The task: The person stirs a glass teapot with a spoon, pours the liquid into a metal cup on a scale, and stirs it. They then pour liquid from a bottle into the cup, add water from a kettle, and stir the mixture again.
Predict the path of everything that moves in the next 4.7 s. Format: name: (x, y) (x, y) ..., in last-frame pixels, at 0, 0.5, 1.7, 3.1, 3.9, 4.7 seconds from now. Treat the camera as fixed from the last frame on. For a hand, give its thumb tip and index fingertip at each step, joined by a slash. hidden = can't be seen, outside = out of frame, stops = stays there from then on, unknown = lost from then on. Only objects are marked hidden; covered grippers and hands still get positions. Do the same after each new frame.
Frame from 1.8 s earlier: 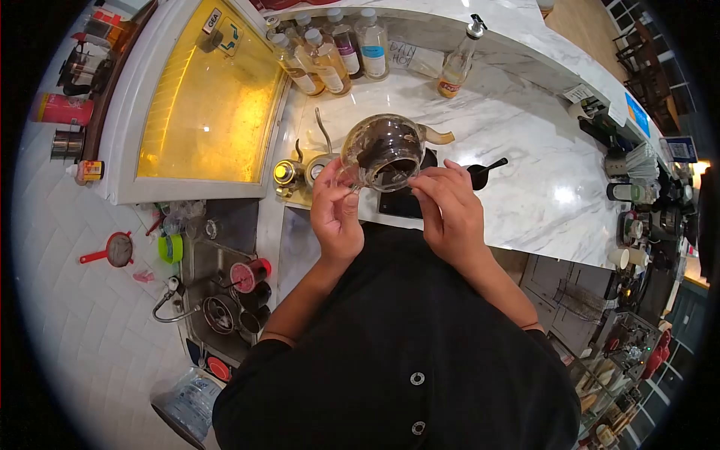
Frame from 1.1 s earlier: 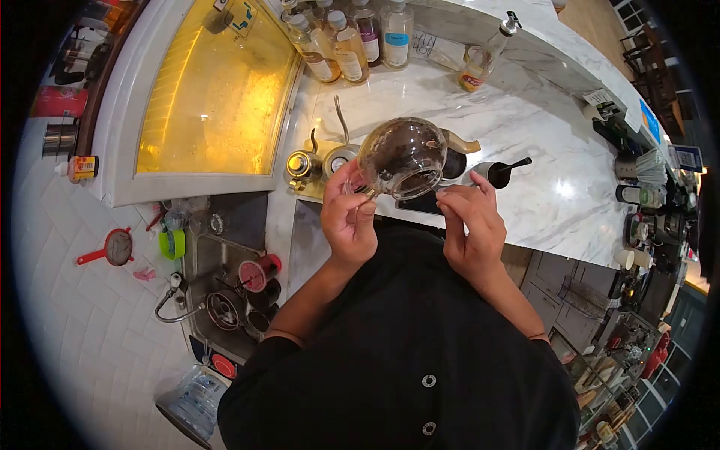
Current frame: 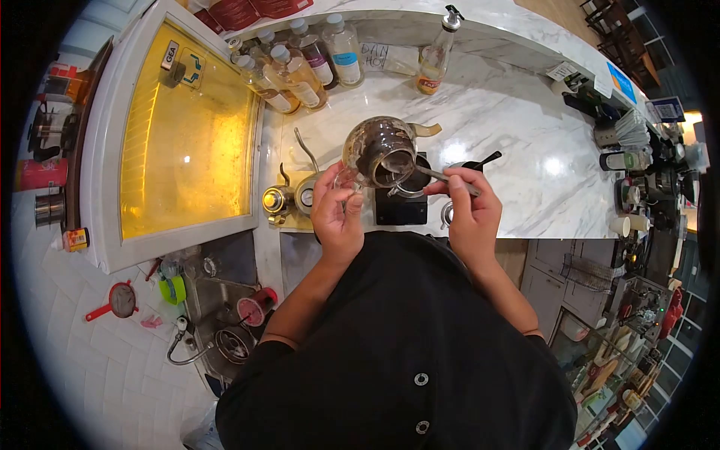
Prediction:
glass teapot: (380, 151) (372, 152) (387, 152) (385, 152) (390, 159) (366, 141)
large metal spoon: (428, 172) (397, 179) (415, 179) (409, 185) (411, 194) (416, 171)
left hand: (360, 193)/(353, 188) (344, 210)/(340, 195) (366, 200)/(356, 190) (356, 196)/(347, 188) (367, 207)/(356, 198) (344, 183)/(341, 177)
right hand: (456, 174)/(445, 168) (419, 206)/(410, 190) (438, 171)/(422, 170) (432, 204)/(429, 193) (430, 210)/(425, 197) (450, 172)/(432, 167)

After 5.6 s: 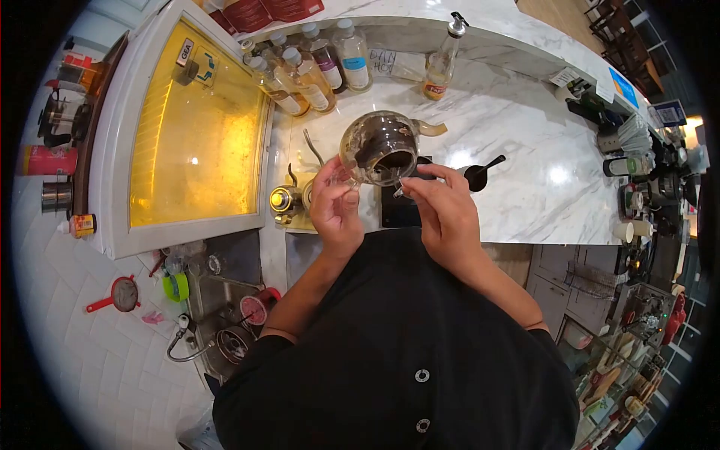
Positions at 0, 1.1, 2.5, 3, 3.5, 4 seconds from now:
glass teapot: (379, 147) (387, 154) (380, 142) (386, 143) (395, 152) (394, 150)
large metal spoon: (398, 180) (407, 183) (455, 180) (426, 175) (423, 181) (416, 177)
left hand: (353, 188)/(349, 181) (363, 198)/(355, 189) (360, 178)/(356, 174) (360, 187)/(356, 181) (369, 201)/(361, 188) (370, 194)/(362, 187)
right hand: (414, 194)/(407, 178) (430, 206)/(419, 189) (475, 193)/(467, 184) (452, 204)/(446, 190) (444, 207)/(432, 189) (441, 200)/(430, 184)

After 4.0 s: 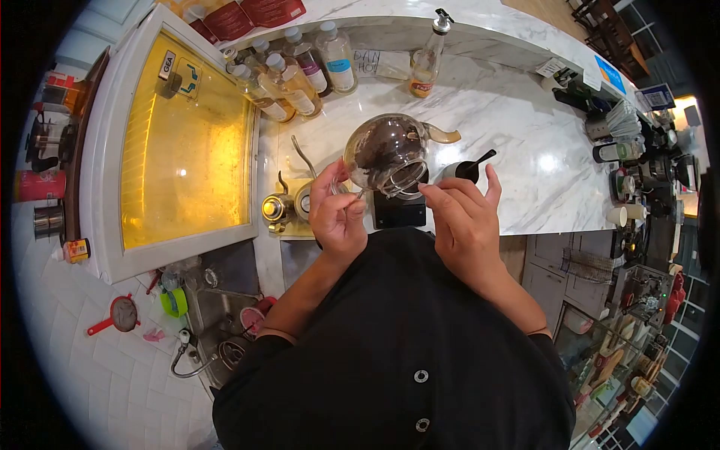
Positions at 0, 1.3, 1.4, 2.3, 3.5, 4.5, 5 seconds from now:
glass teapot: (386, 153) (354, 142) (354, 141) (366, 159) (384, 161) (365, 146) (372, 136)
large metal spoon: (409, 180) (435, 172) (447, 172) (388, 188) (399, 197) (439, 178) (451, 159)
left hand: (364, 200)/(355, 193) (336, 181)/(332, 176) (335, 178)/(332, 175) (342, 207)/(335, 198) (369, 210)/(353, 202) (350, 181)/(343, 180) (352, 171)/(349, 169)
right hand: (436, 201)/(425, 186) (467, 175)/(450, 169) (476, 177)/(461, 171) (409, 204)/(401, 192) (416, 214)/(408, 200) (467, 189)/(449, 182) (476, 189)/(471, 172)

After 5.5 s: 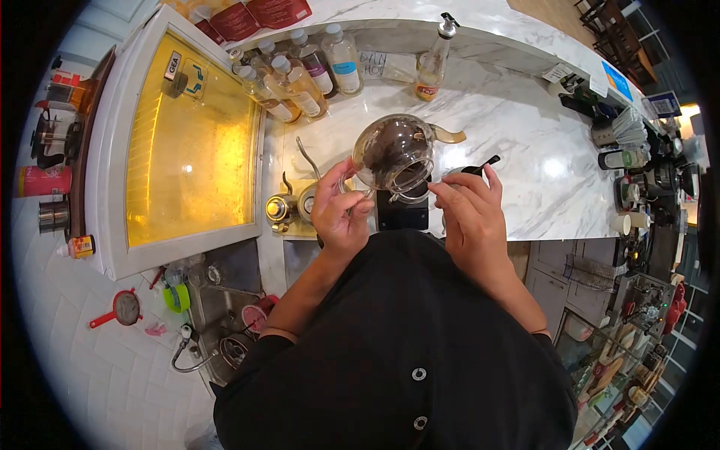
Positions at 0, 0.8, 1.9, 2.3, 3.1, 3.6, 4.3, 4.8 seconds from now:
glass teapot: (394, 153) (401, 157) (361, 135) (384, 130) (387, 110) stops
large metal spoon: (421, 180) (418, 189) (438, 171) (407, 148) (394, 95) stops
left hand: (373, 200)/(362, 189) (385, 199)/(371, 192) (336, 166)/(340, 164) (350, 157)/(356, 155) (364, 116)/(368, 122) (371, 120)/(372, 125) (364, 186)/(365, 180) (371, 206)/(371, 198)
right hand: (442, 201)/(433, 184) (434, 194)/(421, 186) (464, 199)/(455, 182) (430, 161)/(418, 143) (480, 168)/(487, 138) (490, 172)/(496, 146) (490, 166)/(497, 159) (493, 180)/(495, 176)

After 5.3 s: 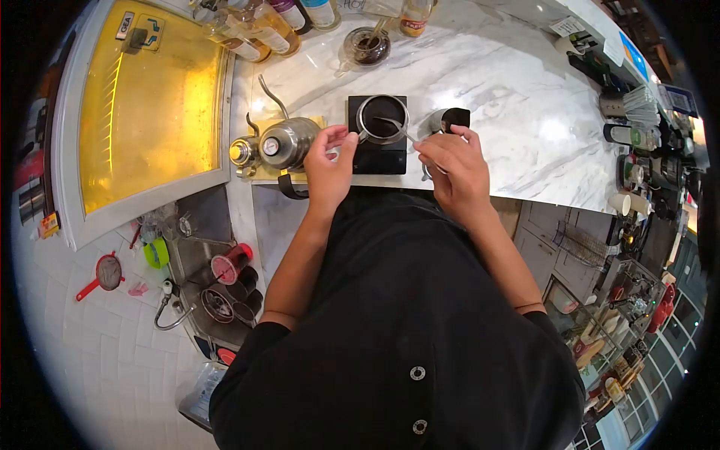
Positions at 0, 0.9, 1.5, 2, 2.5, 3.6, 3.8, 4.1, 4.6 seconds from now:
small dark metal spoon: (402, 130) (402, 120) (396, 127) (396, 122) (401, 118) (395, 121) (400, 115) (393, 120) (392, 121)
right hand: (422, 155)/(418, 143) (412, 143)/(406, 130) (407, 146)/(400, 134) (412, 141)/(404, 129) (419, 135)/(412, 126) (416, 135)/(407, 127) (422, 132)/(413, 124) (416, 136)/(407, 127) (416, 136)/(406, 127)

